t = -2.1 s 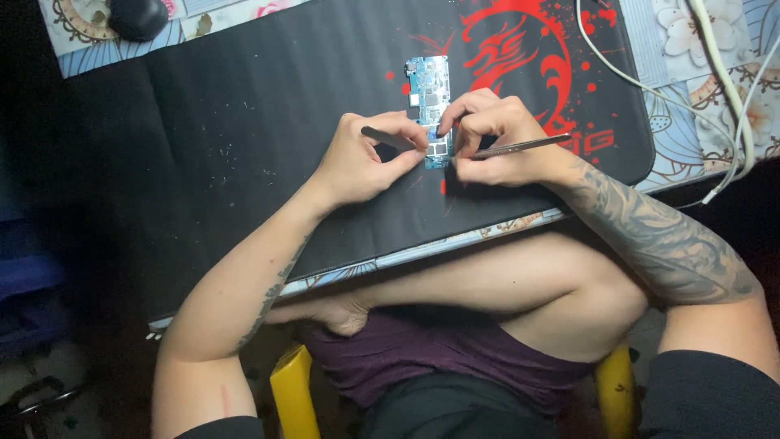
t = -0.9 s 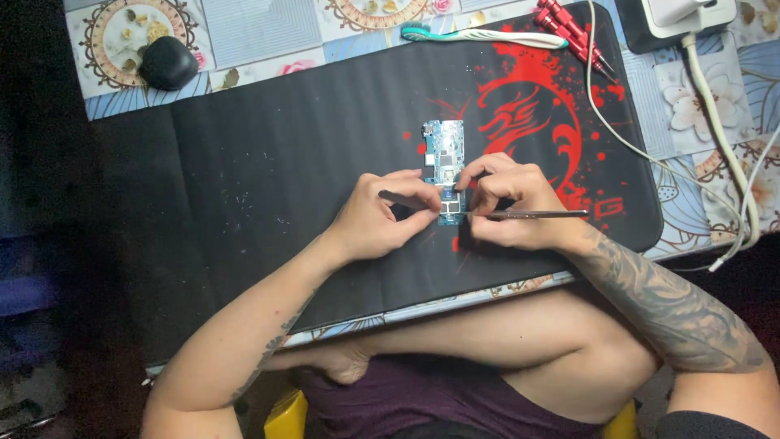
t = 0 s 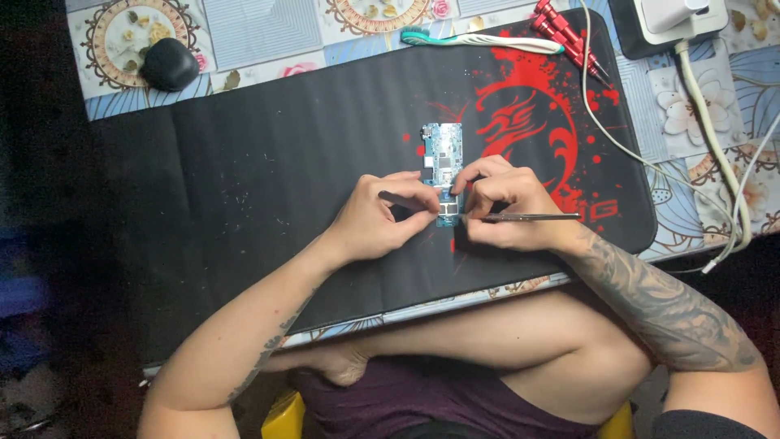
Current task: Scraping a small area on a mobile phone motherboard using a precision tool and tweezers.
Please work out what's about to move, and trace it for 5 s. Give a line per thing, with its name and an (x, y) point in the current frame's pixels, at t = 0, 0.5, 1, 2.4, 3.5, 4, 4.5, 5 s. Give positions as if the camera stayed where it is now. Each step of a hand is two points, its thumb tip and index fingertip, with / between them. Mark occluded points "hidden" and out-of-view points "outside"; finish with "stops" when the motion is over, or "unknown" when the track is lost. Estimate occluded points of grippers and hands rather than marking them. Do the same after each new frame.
blue phone motherboard: (445, 174) (445, 174) (445, 174) (445, 174) (445, 174) (445, 174) (456, 188) (451, 206)
black tweezers: (406, 202) (403, 199) (403, 200) (402, 200) (402, 199) (401, 198) (377, 171) (339, 169)
silver precision scraping tool: (519, 217) (520, 215) (522, 214) (519, 214) (519, 212) (530, 176) (494, 214) (502, 222)
left hand: (427, 213)/(439, 209) (425, 207)/(437, 205) (427, 208)/(436, 206) (427, 208)/(436, 207) (424, 208)/(434, 207) (430, 216)/(436, 210) (389, 183)/(384, 179) (363, 170)/(361, 168)
right hand: (463, 218)/(481, 226) (461, 216)/(479, 226) (464, 214)/(481, 225) (462, 215)/(479, 225) (463, 214)/(479, 222) (487, 157)/(484, 152) (483, 188)/(472, 170) (486, 236)/(473, 211)

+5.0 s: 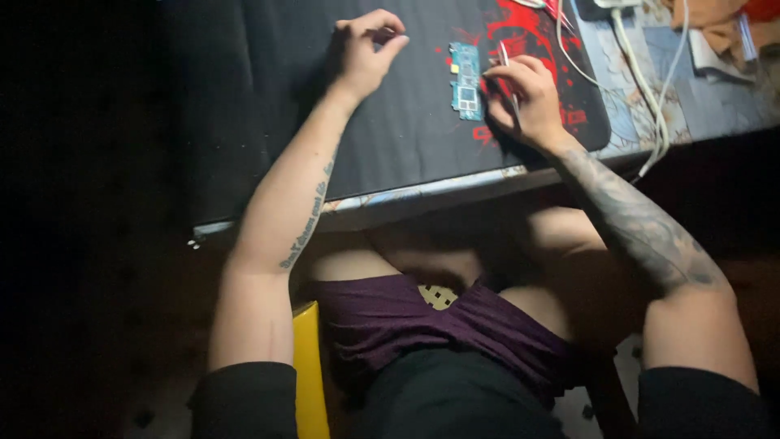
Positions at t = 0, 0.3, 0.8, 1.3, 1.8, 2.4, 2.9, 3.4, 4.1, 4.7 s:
blue phone motherboard: (467, 82) (435, 83) (432, 76) (424, 53) (428, 42) (437, 47) (432, 62) (428, 67) (424, 72) (424, 72)
black tweezers: (380, 34) (385, 41) (374, 32) (400, 32) (400, 42) (405, 38) (409, 35) (404, 60) stops
silver precision scraping tool: (511, 85) (463, 70) (488, 31) outside hidden hidden (507, 7) (499, 40) (496, 47) (493, 51)
left hand: (400, 39)/(400, 33) (408, 37)/(406, 35) (393, 26)/(388, 23) (416, 30)/(412, 23) (418, 40)/(421, 21) (428, 59)/(433, 45) (429, 37)/(436, 22) (422, 66)/(430, 55) (419, 69)/(426, 62) (418, 71)/(426, 63)
right hand: (496, 104)/(489, 75) (433, 100)/(440, 52) (462, 13)/(457, 19) outside (457, 125)/(434, 124) (447, 181)/(407, 179) outside/(466, 23) (466, 72)/(478, 57) (459, 75)/(476, 62) (459, 82)/(470, 70)

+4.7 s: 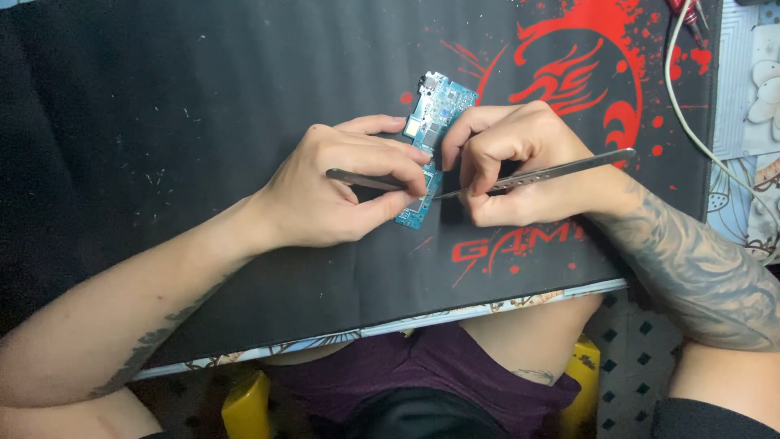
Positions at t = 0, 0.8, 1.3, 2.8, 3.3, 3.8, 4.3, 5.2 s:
silver precision scraping tool: (540, 174) (538, 193) (528, 195) (520, 182) (529, 167) (530, 165) stops
right hand: (470, 212)/(490, 203) (465, 205)/(490, 200) (455, 216)/(484, 210) (464, 212)/(458, 200) (474, 200)/(470, 194) (473, 202)/(468, 196) (475, 202)/(466, 194) (479, 199)/(469, 195)

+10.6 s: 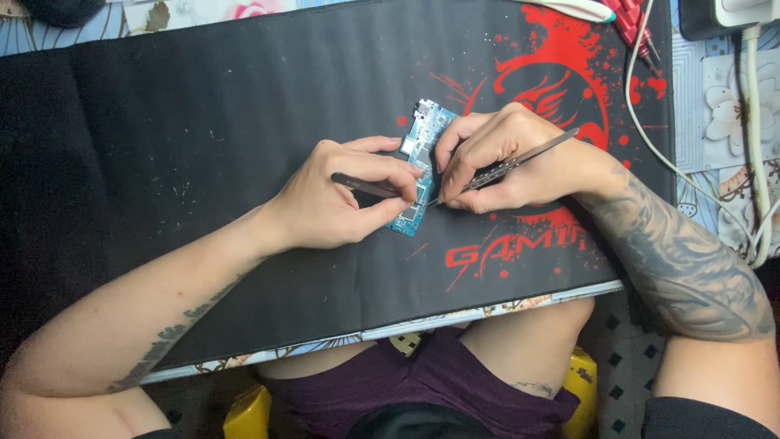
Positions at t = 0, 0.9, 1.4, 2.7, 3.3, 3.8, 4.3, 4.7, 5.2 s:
blue phone motherboard: (420, 167) (424, 169) (426, 192) (432, 203) stops
black tweezers: (369, 188) (371, 206) (373, 218) (387, 170) (392, 176) stops
silver precision scraping tool: (506, 167) (506, 101) (480, 111) (556, 141) (548, 163) (529, 195) (518, 215) (512, 234) (512, 234)
left hand: (399, 203)/(403, 204) (405, 217)/(411, 206) (406, 221)/(420, 214) (428, 168)/(435, 153) (425, 175)/(435, 164) (423, 176)/(436, 169) stops
right hand: (464, 207)/(449, 201) (460, 108)/(454, 81) (441, 123)/(438, 90) (484, 149)/(495, 141) (474, 178)/(496, 175) (469, 190)/(487, 187) (461, 198)/(485, 203) (458, 213)/(484, 209) (461, 210)/(483, 209)

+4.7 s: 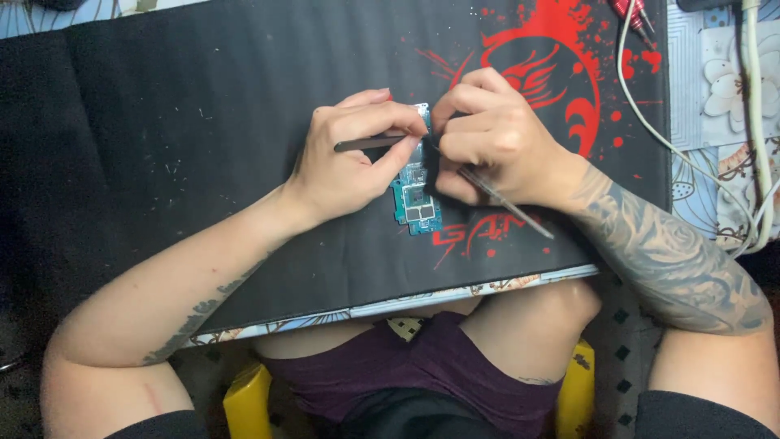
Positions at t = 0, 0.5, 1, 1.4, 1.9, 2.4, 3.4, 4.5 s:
silver precision scraping tool: (492, 193) (493, 193) (501, 170) (532, 125) (520, 140) (505, 173) (507, 162) (503, 184)
right hand: (441, 176)/(464, 169) (444, 173)/(464, 169) (443, 159)/(460, 158) (457, 140)/(477, 135) (453, 148)/(472, 143) (446, 162)/(469, 161) (447, 160)/(464, 152) (443, 172)/(468, 169)

